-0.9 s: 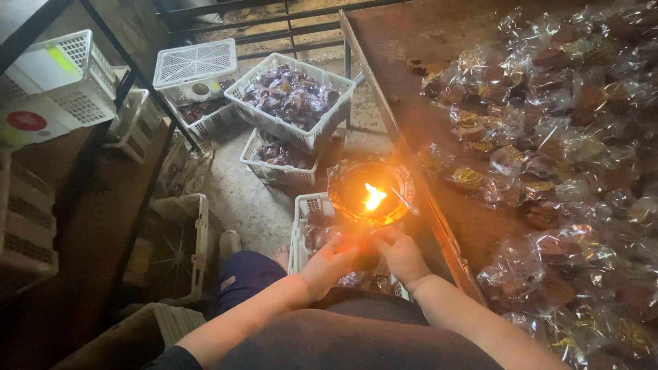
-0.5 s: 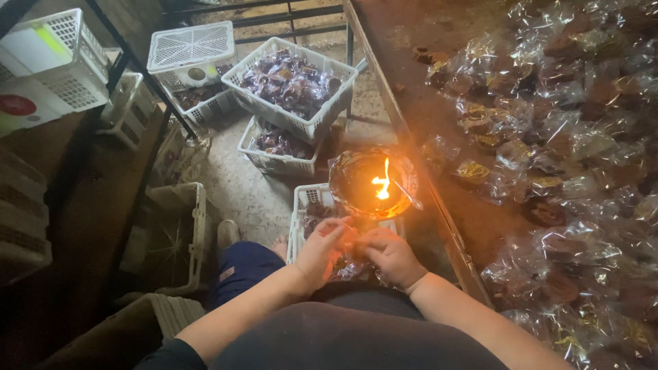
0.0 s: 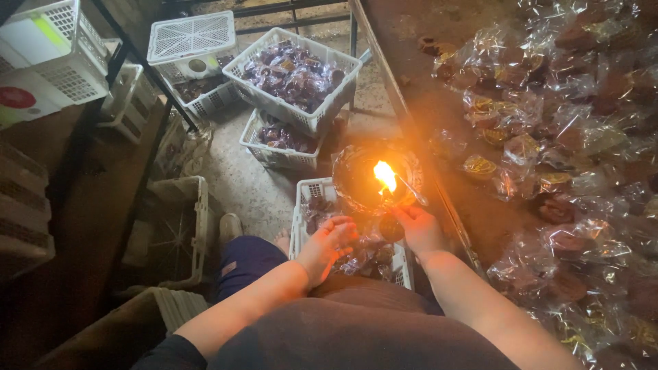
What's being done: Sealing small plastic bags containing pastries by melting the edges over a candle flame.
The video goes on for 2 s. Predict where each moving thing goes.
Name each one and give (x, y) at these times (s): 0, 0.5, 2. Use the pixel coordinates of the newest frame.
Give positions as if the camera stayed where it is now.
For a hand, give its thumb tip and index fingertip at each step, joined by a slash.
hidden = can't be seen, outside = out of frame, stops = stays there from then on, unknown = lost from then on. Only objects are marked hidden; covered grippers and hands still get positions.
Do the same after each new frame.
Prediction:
pastry in clear plastic bag: (390, 225) (366, 256) hidden
left hand: (347, 226)/(349, 220) (359, 257)/(360, 245) (341, 240)/(342, 236)
right hand: (394, 208)/(397, 211) (366, 245)/(372, 237) (525, 196)/(521, 191)

